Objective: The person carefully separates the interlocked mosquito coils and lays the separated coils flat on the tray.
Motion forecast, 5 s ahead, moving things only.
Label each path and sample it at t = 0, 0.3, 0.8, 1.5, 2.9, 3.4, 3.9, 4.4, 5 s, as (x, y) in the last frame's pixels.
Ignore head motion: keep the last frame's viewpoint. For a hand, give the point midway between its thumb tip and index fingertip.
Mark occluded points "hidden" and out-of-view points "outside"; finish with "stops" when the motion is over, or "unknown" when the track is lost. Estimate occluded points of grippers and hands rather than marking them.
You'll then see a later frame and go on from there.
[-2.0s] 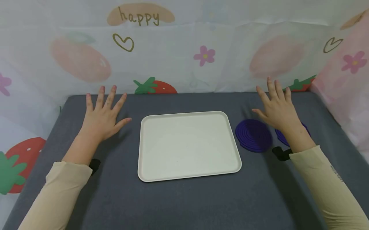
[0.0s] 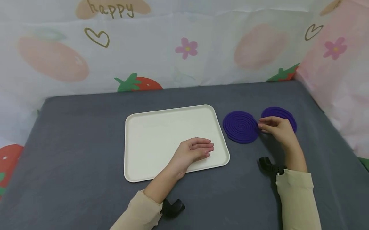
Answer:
purple spiral mosquito coil pair: (240, 127) (240, 127) (241, 128) (247, 127) (214, 126) (199, 131) (181, 128) (176, 126) (175, 127)
left hand: (206, 144) (219, 134) (223, 130) (223, 131) (207, 129) (193, 135) (175, 136) (169, 136) (167, 135)
right hand: (252, 122) (254, 123) (255, 123) (255, 122) (220, 126) (205, 131) (188, 128) (185, 128) (188, 128)

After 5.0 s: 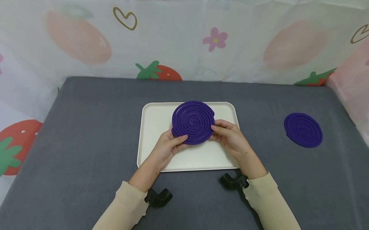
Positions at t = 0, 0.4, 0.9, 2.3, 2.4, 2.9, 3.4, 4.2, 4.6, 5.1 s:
left hand: (184, 130) (182, 128) (182, 128) (181, 124) (181, 124) (181, 125) (182, 126) (176, 121) (176, 120) (179, 123)

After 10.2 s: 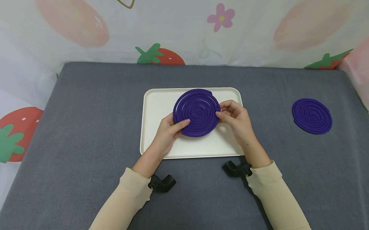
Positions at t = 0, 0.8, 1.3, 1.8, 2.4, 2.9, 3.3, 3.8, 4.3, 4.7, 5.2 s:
purple spiral mosquito coil pair: (197, 113) (200, 119) stops
left hand: (186, 115) (191, 120) (191, 121) (192, 123) (193, 125) (193, 124) (192, 122) (190, 119) (191, 121) stops
right hand: (213, 112) (205, 116) stops

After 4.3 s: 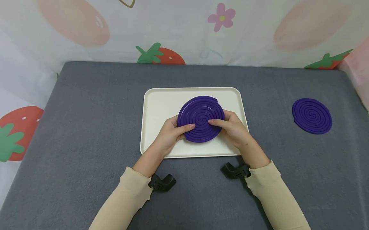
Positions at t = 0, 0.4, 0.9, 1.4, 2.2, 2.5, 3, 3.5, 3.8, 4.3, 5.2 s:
right hand: (204, 118) (204, 118) (205, 116) (205, 115) (206, 115) (206, 116) (208, 118) (209, 118) (210, 117) (212, 118) (209, 117)

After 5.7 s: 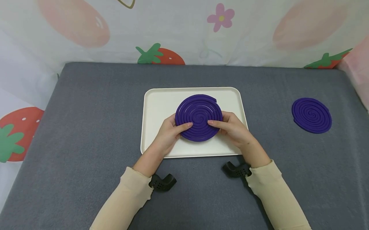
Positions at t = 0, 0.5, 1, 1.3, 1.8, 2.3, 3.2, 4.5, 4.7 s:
left hand: (189, 118) (192, 124) (192, 121) (191, 121) (192, 122) (192, 122) (192, 125) (192, 123) (193, 122)

